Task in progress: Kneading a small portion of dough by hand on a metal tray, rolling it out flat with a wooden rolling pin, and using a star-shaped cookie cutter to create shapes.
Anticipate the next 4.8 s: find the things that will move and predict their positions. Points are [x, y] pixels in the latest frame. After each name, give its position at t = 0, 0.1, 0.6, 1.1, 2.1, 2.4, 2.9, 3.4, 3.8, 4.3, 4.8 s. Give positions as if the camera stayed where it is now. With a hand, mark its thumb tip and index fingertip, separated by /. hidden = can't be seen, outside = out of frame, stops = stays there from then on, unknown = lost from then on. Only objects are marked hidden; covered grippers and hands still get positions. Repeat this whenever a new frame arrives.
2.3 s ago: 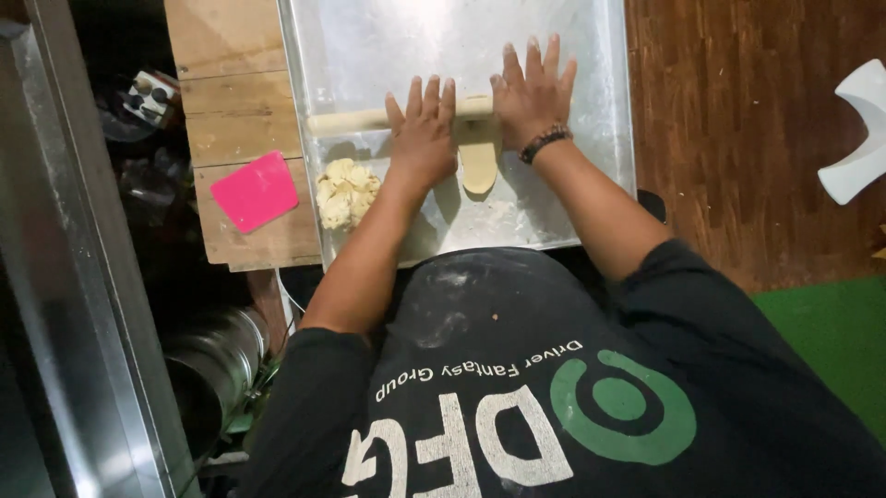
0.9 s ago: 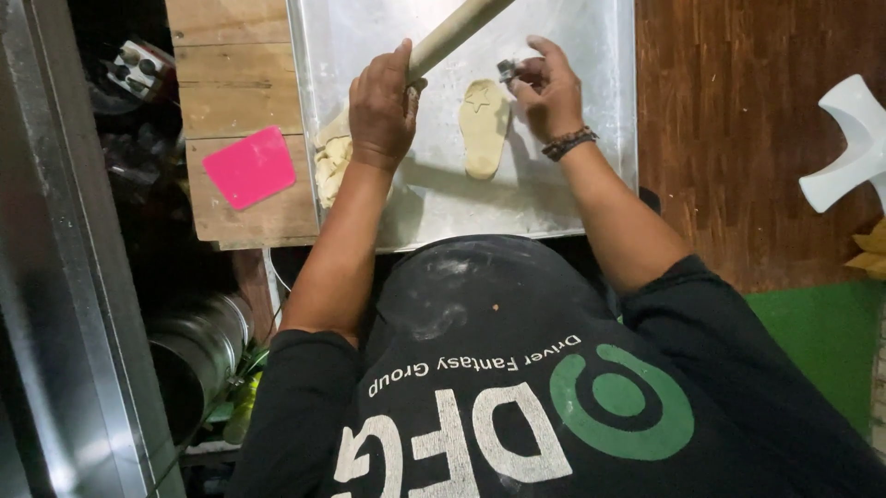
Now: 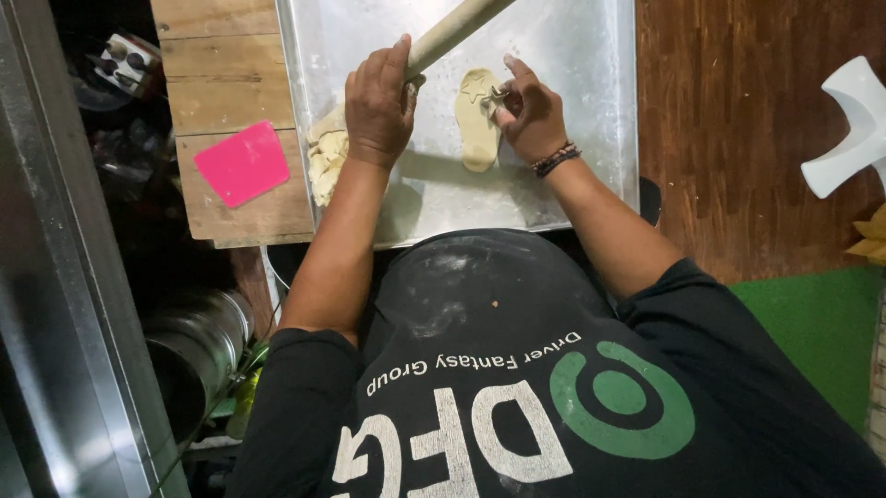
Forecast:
wooden rolling pin: [413, 58] [412, 58] [422, 64] [449, 95] [449, 96] [450, 102] [448, 102] [449, 102] [451, 92] [454, 133] [452, 167]
left hand: [412, 76]/[404, 38] [412, 77]/[404, 38] [420, 81]/[416, 45] [438, 102]/[452, 78] [446, 98]/[455, 59] [427, 97]/[435, 78] [440, 90]/[430, 97] [451, 97]/[443, 67] [464, 84]/[444, 47] [437, 139]/[452, 133] [448, 159]/[459, 161]
right hand: [490, 108]/[509, 62] [490, 108]/[508, 61] [532, 103]/[544, 57] [577, 55]/[561, 43] [519, 60]/[530, 21] [519, 70]/[528, 31] [517, 70]/[525, 30] [515, 62]/[524, 24] [514, 49]/[527, 11] [525, 93]/[533, 57] [493, 107]/[490, 68]

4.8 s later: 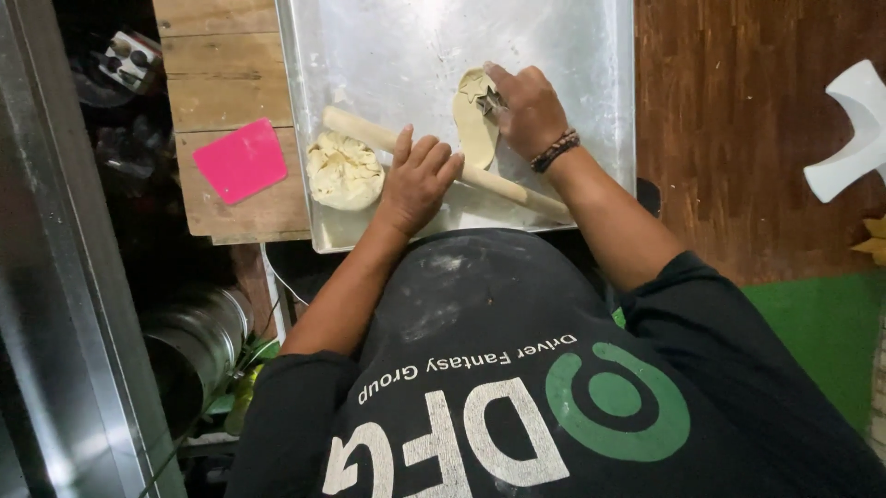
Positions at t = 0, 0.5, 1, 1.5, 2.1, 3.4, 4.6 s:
wooden rolling pin: [448, 166] [448, 165] [447, 164] [446, 163] [446, 161] [450, 113] [450, 106]
metal star cookie cutter: [490, 102] [494, 105] [474, 115] [472, 117] [472, 116] hidden [472, 123]
left hand: [444, 158]/[455, 160] [446, 158]/[457, 159] [449, 157]/[458, 156] [448, 156]/[458, 156] [447, 157]/[458, 155] [419, 138]/[452, 82] [417, 133]/[450, 66]
right hand: [491, 107]/[488, 68] [497, 106]/[509, 68] [472, 126]/[483, 83] [475, 127]/[484, 81] [481, 126]/[486, 81] [505, 81]/[514, 47] [502, 65]/[518, 29]

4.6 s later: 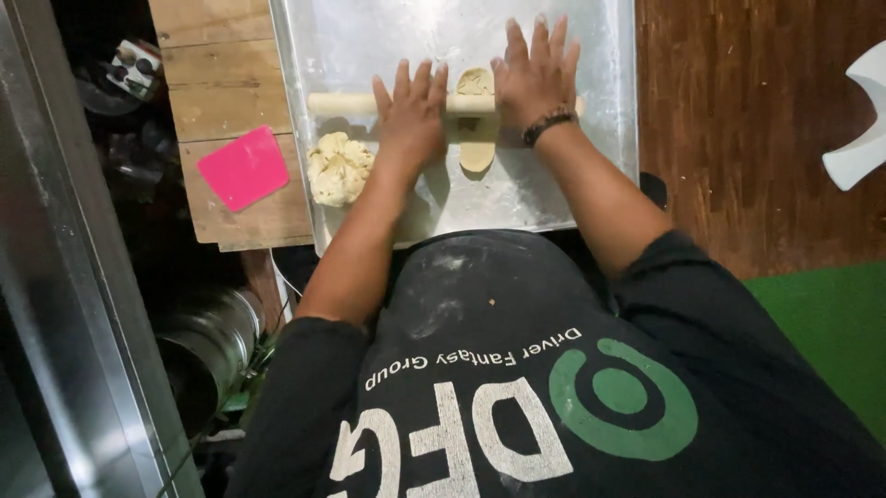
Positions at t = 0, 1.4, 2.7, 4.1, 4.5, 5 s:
wooden rolling pin: [446, 105] [448, 165] stops
metal star cookie cutter: [468, 122] [469, 117] [498, 131] [489, 134] stops
left hand: [413, 134]/[444, 65] [435, 160]/[443, 162] stops
right hand: [498, 61]/[514, 23] [471, 129]/[478, 85] [492, 141]/[486, 96] [496, 135]/[503, 79] [506, 134]/[506, 81] [508, 138]/[516, 90]

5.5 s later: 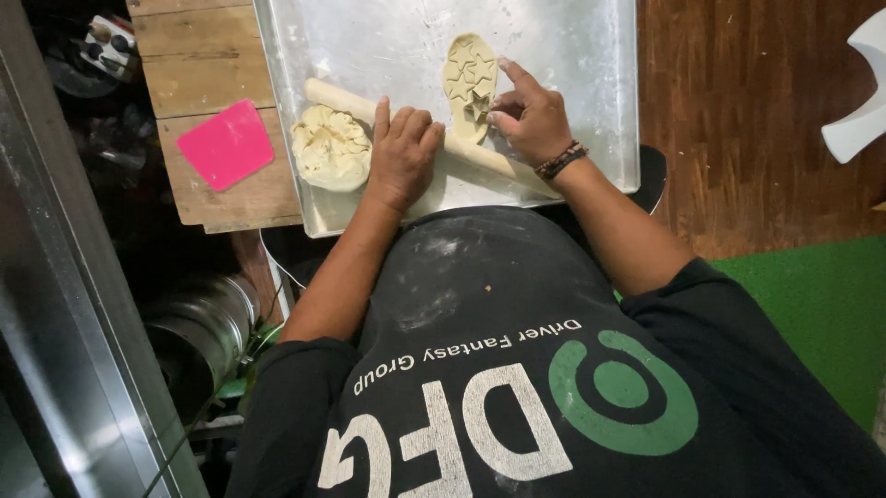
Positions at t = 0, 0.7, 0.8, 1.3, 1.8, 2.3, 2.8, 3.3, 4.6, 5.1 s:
wooden rolling pin: [435, 138] [439, 100] [439, 99] [440, 100] [442, 95] [443, 100] [443, 102] [443, 102] [429, 126] [430, 138]
left hand: [429, 133]/[436, 131] [428, 95]/[438, 100] [429, 100]/[438, 101] [428, 122]/[444, 67] [422, 122]/[447, 58] [428, 127]/[448, 61] [431, 127]/[448, 65] [414, 129]/[447, 62] [425, 156]/[441, 111] [425, 146]/[435, 127]
right hand: [490, 113]/[500, 60] [515, 81]/[528, 54] [513, 77]/[526, 49] [511, 72]/[522, 28] [508, 63]/[523, 14] [506, 68]/[522, 19] [505, 72]/[521, 23] [504, 71]/[520, 24] [483, 124]/[495, 75] [494, 118]/[497, 81]

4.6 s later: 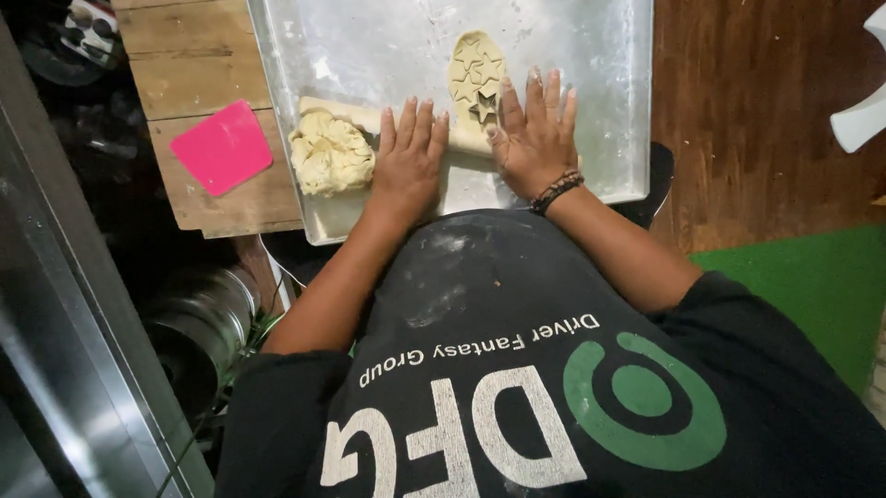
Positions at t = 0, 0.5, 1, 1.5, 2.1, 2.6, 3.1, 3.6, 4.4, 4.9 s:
wooden rolling pin: [435, 130] [436, 143] [435, 151] [445, 168] [446, 171] [446, 168] [442, 130] [446, 120] [447, 135] [449, 130]
metal star cookie cutter: [483, 107] [483, 107] [486, 113] [494, 124] [478, 139] stops
left hand: [430, 161]/[446, 114] [430, 151]/[441, 133] [432, 143]/[439, 150] [442, 156]/[448, 167] [447, 160]/[451, 166] [448, 157]/[451, 163] [445, 125]/[455, 137] [450, 147]/[467, 88] [449, 167]/[466, 104] [442, 167]/[463, 99]
right hand: [490, 129]/[504, 78] [503, 125]/[506, 86] [491, 114]/[478, 85] [496, 126]/[492, 99] [488, 149]/[482, 109] [495, 139]/[490, 90] [516, 118]/[519, 106] [510, 82]/[533, 35] [497, 117]/[516, 70] [494, 108]/[518, 53]

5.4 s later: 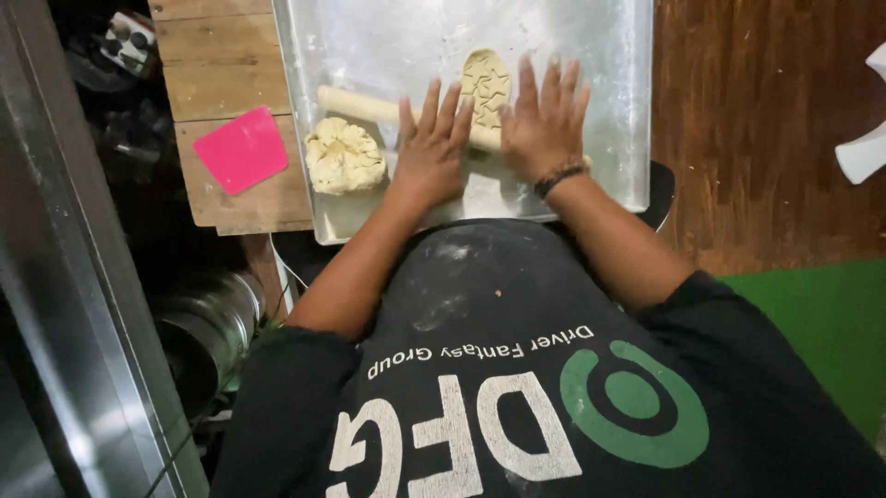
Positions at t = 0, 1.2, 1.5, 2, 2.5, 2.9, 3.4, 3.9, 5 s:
wooden rolling pin: [454, 130] [531, 68] [572, 58] [575, 69] [565, 55] stops
metal star cookie cutter: [480, 142] [480, 142] [482, 147] [441, 160] [437, 163] [435, 162] [435, 162] hidden hidden
flat oval sheet of dough: [486, 100] [486, 100] [486, 100] [486, 100] [486, 100] [480, 102] [480, 104] [479, 108] [481, 121]
left hand: [450, 160]/[469, 98] [453, 165]/[462, 151] [482, 163]/[462, 148] [438, 168]/[428, 165] [431, 179]/[435, 168] [449, 179]/[426, 193] [444, 175]/[429, 191] [450, 136]/[447, 136] [450, 138]/[457, 150]
right hand: [501, 105]/[525, 55] [536, 109]/[548, 89] [572, 111]/[595, 81] [588, 91]/[589, 96] [528, 81]/[521, 67] [499, 45]/[479, 26] [489, 50]/[491, 55] [491, 57]/[495, 52] [515, 106]/[508, 100]

